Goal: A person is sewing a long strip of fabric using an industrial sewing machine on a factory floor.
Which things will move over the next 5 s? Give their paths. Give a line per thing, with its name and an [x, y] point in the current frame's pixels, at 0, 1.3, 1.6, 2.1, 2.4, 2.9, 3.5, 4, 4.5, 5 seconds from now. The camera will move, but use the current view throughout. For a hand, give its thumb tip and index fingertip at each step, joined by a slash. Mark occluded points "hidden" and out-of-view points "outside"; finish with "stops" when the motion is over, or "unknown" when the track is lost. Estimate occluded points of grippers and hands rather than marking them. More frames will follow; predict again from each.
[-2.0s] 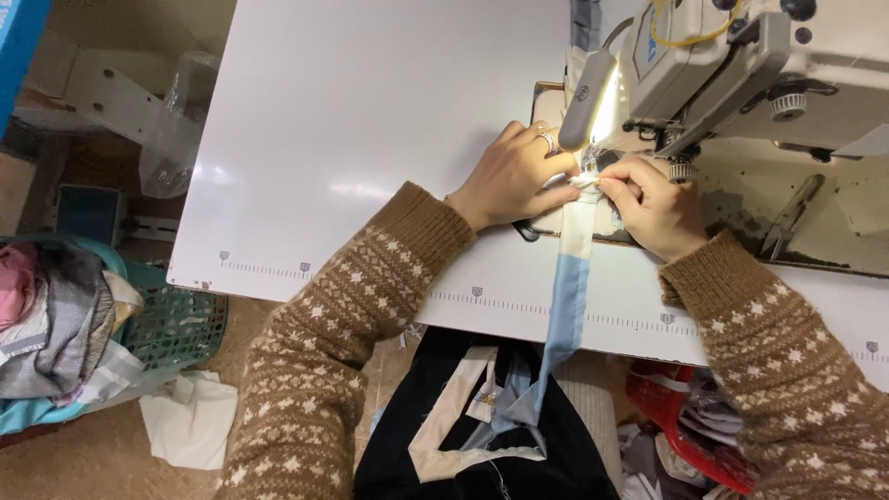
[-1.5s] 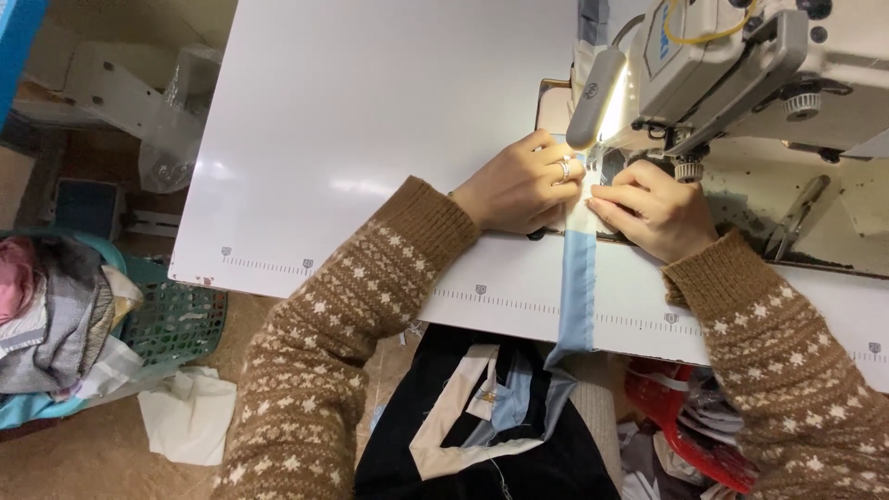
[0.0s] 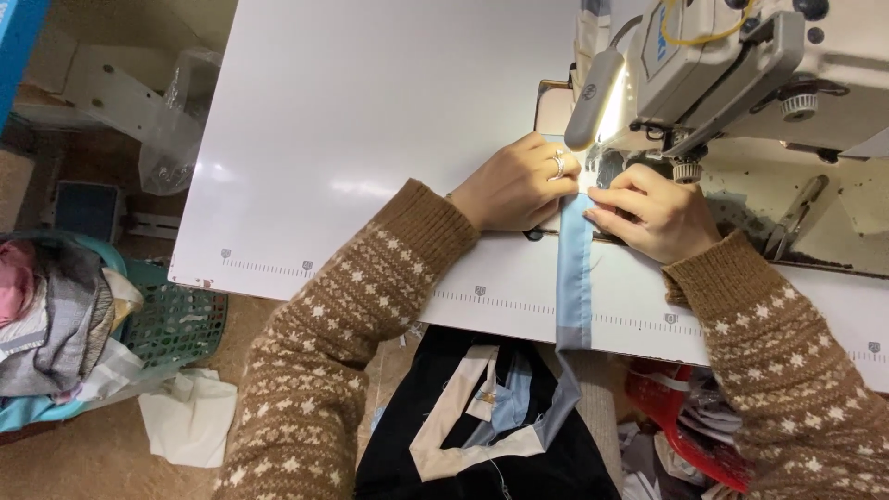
long blue, grey and cream fabric strip: [574, 264] [563, 262] [568, 263] [574, 257] [579, 250] [575, 251] [580, 250] [572, 247] [576, 241] [576, 238]
left hand: [566, 186]/[567, 190] [568, 189]/[565, 196] [581, 205]/[560, 189] [576, 217]/[568, 184] [576, 186]/[568, 175] [571, 187]/[565, 195] [580, 210]/[571, 176] [579, 182]/[569, 192] [589, 218]/[572, 176] [585, 195]/[566, 174]
right hand: [592, 209]/[591, 195] [590, 203]/[587, 199] [594, 204]/[595, 184] [590, 204]/[591, 194] [601, 180]/[600, 181] [591, 204]/[594, 194] [589, 197]/[591, 189] [588, 205]/[587, 201] [589, 208]/[591, 185] [599, 181]/[597, 181]

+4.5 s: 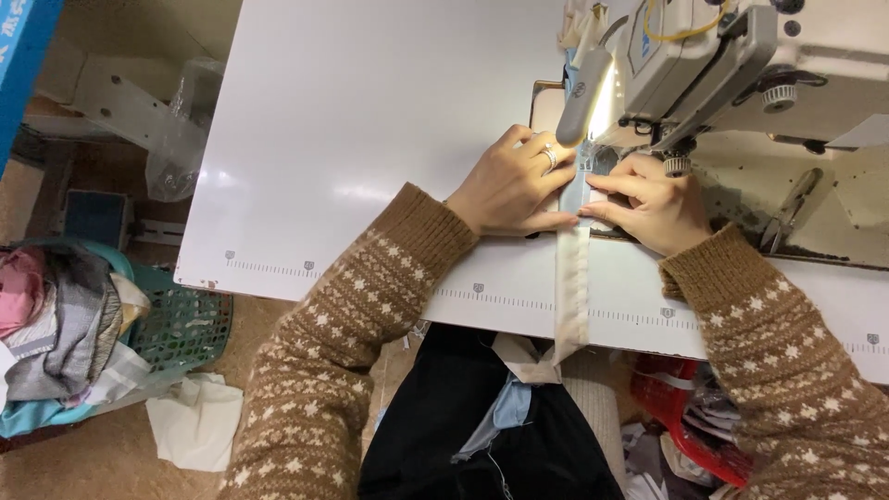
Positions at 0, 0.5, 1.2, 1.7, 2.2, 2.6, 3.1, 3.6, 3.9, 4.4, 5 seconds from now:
long blue, grey and cream fabric strip: [572, 239] [572, 236] [573, 237] [576, 233] [576, 232] [578, 227] [577, 226] [571, 223] stops
left hand: [584, 215]/[567, 175] [580, 193]/[562, 174] [580, 194]/[561, 186] [578, 217]/[561, 184] [589, 179]/[575, 180] [569, 184]/[565, 185] [582, 210]/[569, 177] [588, 181]/[571, 188] [568, 184]/[565, 187] [575, 229]/[564, 188] [583, 173]/[574, 172]
right hand: [585, 206]/[587, 183] [595, 179]/[593, 179] [587, 204]/[587, 185] [587, 199]/[588, 190] [594, 192]/[592, 192] [588, 198]/[591, 181] [588, 195]/[589, 189] [589, 193]/[592, 194] [587, 198]/[588, 185] [585, 213]/[585, 188] [592, 191]/[592, 194]

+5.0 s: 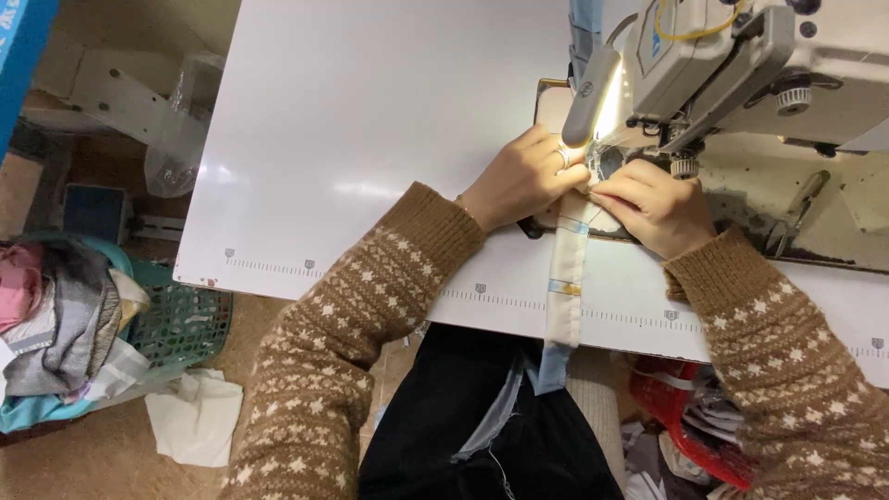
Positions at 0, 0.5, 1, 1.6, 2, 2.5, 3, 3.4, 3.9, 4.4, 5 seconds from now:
long blue, grey and cream fabric strip: [572, 219] [578, 216] [580, 212] [577, 212] [578, 205] [580, 206] [578, 204] [584, 198] stops
left hand: [588, 174]/[579, 173] [578, 184]/[569, 180] [583, 205]/[563, 180] [568, 181]/[569, 191] [583, 219]/[575, 179] [586, 173]/[569, 168] [571, 186]/[570, 184] [584, 222]/[576, 177] [586, 169]/[566, 165] [565, 179]/[567, 177] [582, 184]/[571, 169]
right hand: [596, 192]/[596, 195] [592, 201]/[597, 183] [591, 190]/[592, 187] [591, 197]/[591, 193] [589, 211]/[590, 185] [601, 180]/[600, 181] [594, 195]/[595, 186] [594, 209]/[595, 187] [596, 185]/[598, 183] [592, 198]/[594, 181] [601, 176]/[601, 178]

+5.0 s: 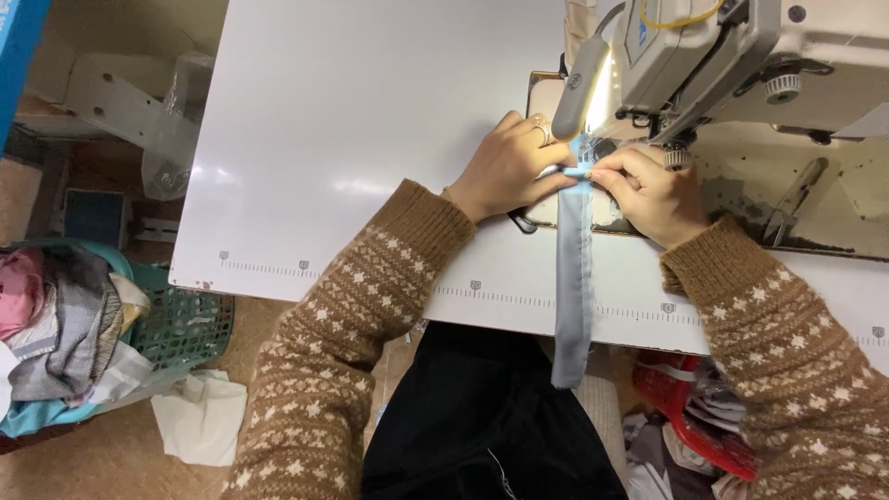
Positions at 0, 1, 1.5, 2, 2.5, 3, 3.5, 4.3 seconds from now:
long blue, grey and cream fabric strip: [575, 192] [577, 186] [571, 192] [578, 179] [579, 171] [583, 163] [578, 157] [540, 104]
left hand: [576, 179]/[564, 163] [575, 218]/[567, 169] [574, 160]/[568, 165] [565, 187]/[560, 173] [573, 195]/[562, 168] [567, 168]/[563, 178] [554, 169]/[567, 168] [546, 177]/[534, 133]
right hand: [594, 170]/[595, 172] [584, 195]/[584, 179] [583, 181]/[587, 182] [586, 200]/[590, 181] [591, 173]/[590, 172] [588, 189]/[590, 185] [588, 195]/[589, 177] [577, 240]/[595, 230]

